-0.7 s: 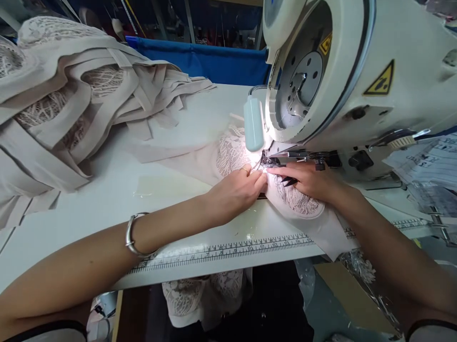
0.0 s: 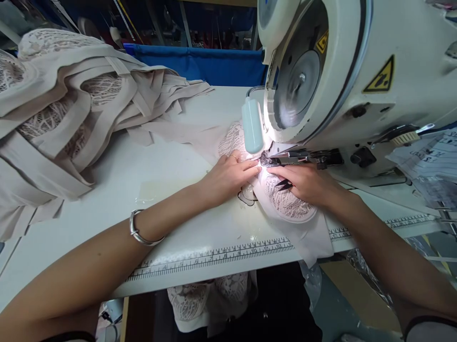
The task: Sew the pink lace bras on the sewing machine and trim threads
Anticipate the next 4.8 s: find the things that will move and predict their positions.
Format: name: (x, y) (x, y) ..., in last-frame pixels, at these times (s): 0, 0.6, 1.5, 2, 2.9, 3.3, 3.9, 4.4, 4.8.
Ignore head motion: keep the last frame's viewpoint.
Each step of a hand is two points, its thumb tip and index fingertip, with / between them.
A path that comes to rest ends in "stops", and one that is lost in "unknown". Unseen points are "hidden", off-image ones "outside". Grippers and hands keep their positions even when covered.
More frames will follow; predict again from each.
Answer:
pink lace bra: (261, 175) (263, 177) (257, 173) (256, 170) (249, 162) (247, 158) (243, 155) (234, 151) (232, 147)
black thread snips: (283, 185) (288, 174) (283, 188) (292, 186) (293, 196) (290, 196) (294, 199) stops
left hand: (244, 172)/(258, 172) (269, 197)/(257, 190) (242, 168)/(255, 171) (262, 190)/(262, 197) (253, 181)/(256, 184) (253, 178)/(256, 184) (256, 181)/(252, 188) (257, 181)/(257, 171) (261, 191)/(266, 189)
right hand: (289, 179)/(267, 171) (279, 173)/(294, 179) (290, 182)/(266, 172) (287, 179)/(273, 182) (279, 182)/(270, 188) (278, 182)/(266, 183) (281, 182)/(275, 194) (273, 187)/(269, 190) (279, 184)/(274, 191)

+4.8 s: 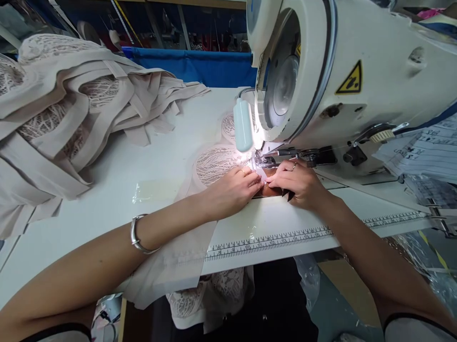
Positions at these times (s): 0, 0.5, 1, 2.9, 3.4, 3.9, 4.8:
pink lace bra: (225, 146) (220, 139) (214, 131) (219, 119) stops
pink lace bra: hidden hidden hidden (231, 226) (221, 221) (246, 222) (235, 224)
black thread snips: (288, 195) (286, 189) (285, 188) hidden hidden (269, 214) (262, 229)
left hand: (255, 189)/(261, 188) (243, 176)/(257, 175) (239, 166)/(250, 166) (251, 263)/(246, 249) (252, 223)/(260, 222) (242, 227)/(250, 219) (173, 175)/(154, 160)
right hand: (272, 182)/(267, 189) (287, 179)/(267, 184) (290, 178)/(269, 182) unknown

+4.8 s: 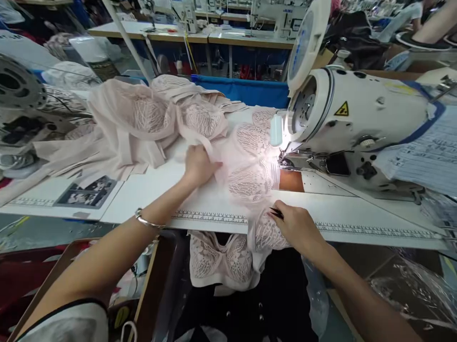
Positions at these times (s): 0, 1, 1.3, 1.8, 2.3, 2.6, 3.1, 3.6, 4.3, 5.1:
pink lace bra: (256, 204) (284, 211) (287, 212) (285, 213) (285, 214) (285, 213) (283, 209) (278, 207) (280, 200) (281, 193)
black thread snips: (276, 213) (291, 179) (287, 180) (281, 182) (280, 183) (281, 180) (282, 178) (292, 196) (290, 189) (292, 184)
left hand: (217, 161)/(208, 148) (277, 188)/(278, 173) (282, 194)/(279, 176) (281, 193)/(280, 174) (280, 191)/(280, 172) (279, 190)/(278, 171) (271, 177)/(275, 184) (271, 185)/(275, 187) (279, 184)/(275, 185) (279, 185)/(278, 178)
right hand: (269, 212)/(271, 217) (284, 177)/(289, 183) (286, 177)/(285, 179) (289, 177)/(279, 172) (290, 179)/(279, 170) (289, 177)/(281, 173) (288, 177)/(278, 173) (286, 191)/(293, 196) (297, 188)/(280, 172) (298, 180)/(278, 172)

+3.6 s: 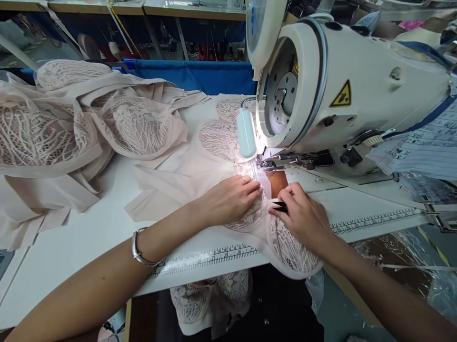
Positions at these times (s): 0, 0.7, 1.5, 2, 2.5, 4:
pink lace bra: (221, 124) (221, 124) (221, 124) (221, 124) (221, 124) (148, 87)
pink lace bra: (266, 222) (267, 211) (268, 203) (269, 198) (270, 194) (263, 185)
black thread snips: (280, 206) (276, 193) (278, 188) (283, 184) (282, 189) hidden
left hand: (254, 199)/(259, 197) (263, 198)/(258, 196) (263, 200)/(261, 186) (259, 193)/(261, 184) (263, 195)/(261, 182) (89, 56)/(160, 57)
right hand: (272, 201)/(281, 204) (284, 192)/(262, 175) (283, 183)/(260, 176) (277, 183)/(273, 177) (291, 184)/(263, 175) (253, 223)/(248, 231)

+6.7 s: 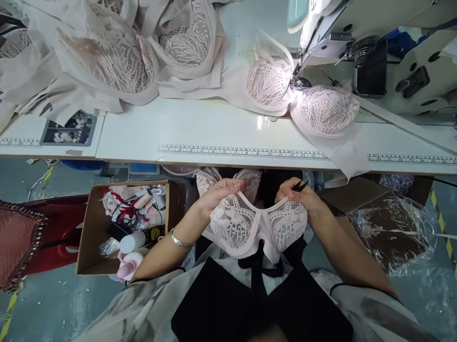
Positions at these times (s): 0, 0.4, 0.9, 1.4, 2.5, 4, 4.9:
pink lace bra: (261, 226) (262, 226) (311, 232) (287, 200) (270, 197) (290, 203) (284, 202)
black thread snips: (300, 186) (302, 188) (371, 213) (313, 213) (330, 200) (333, 203) (329, 192)
left hand: (245, 186)/(229, 194) (245, 186)/(228, 194) (272, 186)/(268, 183) (280, 199)/(281, 197) (243, 182)/(246, 183) (290, 195)/(280, 204) (285, 194)/(278, 203)
right hand: (289, 193)/(297, 199) (292, 198)/(296, 202) (326, 221)/(324, 232) (289, 201)/(282, 203) (304, 191)/(316, 202) (301, 202)/(304, 197) (305, 185)/(302, 186)

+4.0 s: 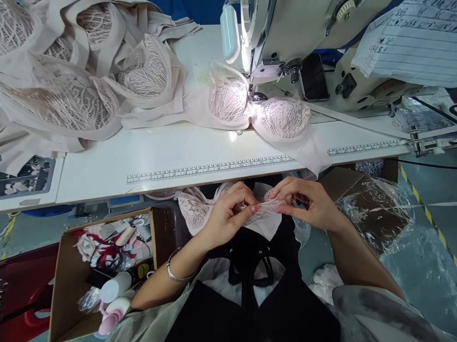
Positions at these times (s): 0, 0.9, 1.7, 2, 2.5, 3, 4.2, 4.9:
pink lace bra: (263, 211) (259, 211) (248, 203) (243, 204) (243, 203) (263, 204) (260, 202) (257, 207)
black thread snips: (300, 203) (296, 193) (317, 190) (314, 185) (317, 182) (296, 199) (296, 196) (293, 195)
left hand: (261, 204)/(255, 214) (257, 203)/(253, 214) (217, 200)/(212, 200) (215, 197)/(212, 195) (218, 198)/(207, 190) (265, 215)/(268, 208) (265, 195)/(263, 207) (269, 194)/(267, 197)
right hand: (274, 207)/(275, 203) (276, 191)/(273, 192) (291, 189)/(292, 185) (288, 182)/(289, 185) (287, 181)/(291, 184) (276, 207)/(281, 212) (273, 195)/(283, 196) (276, 192)/(275, 197)

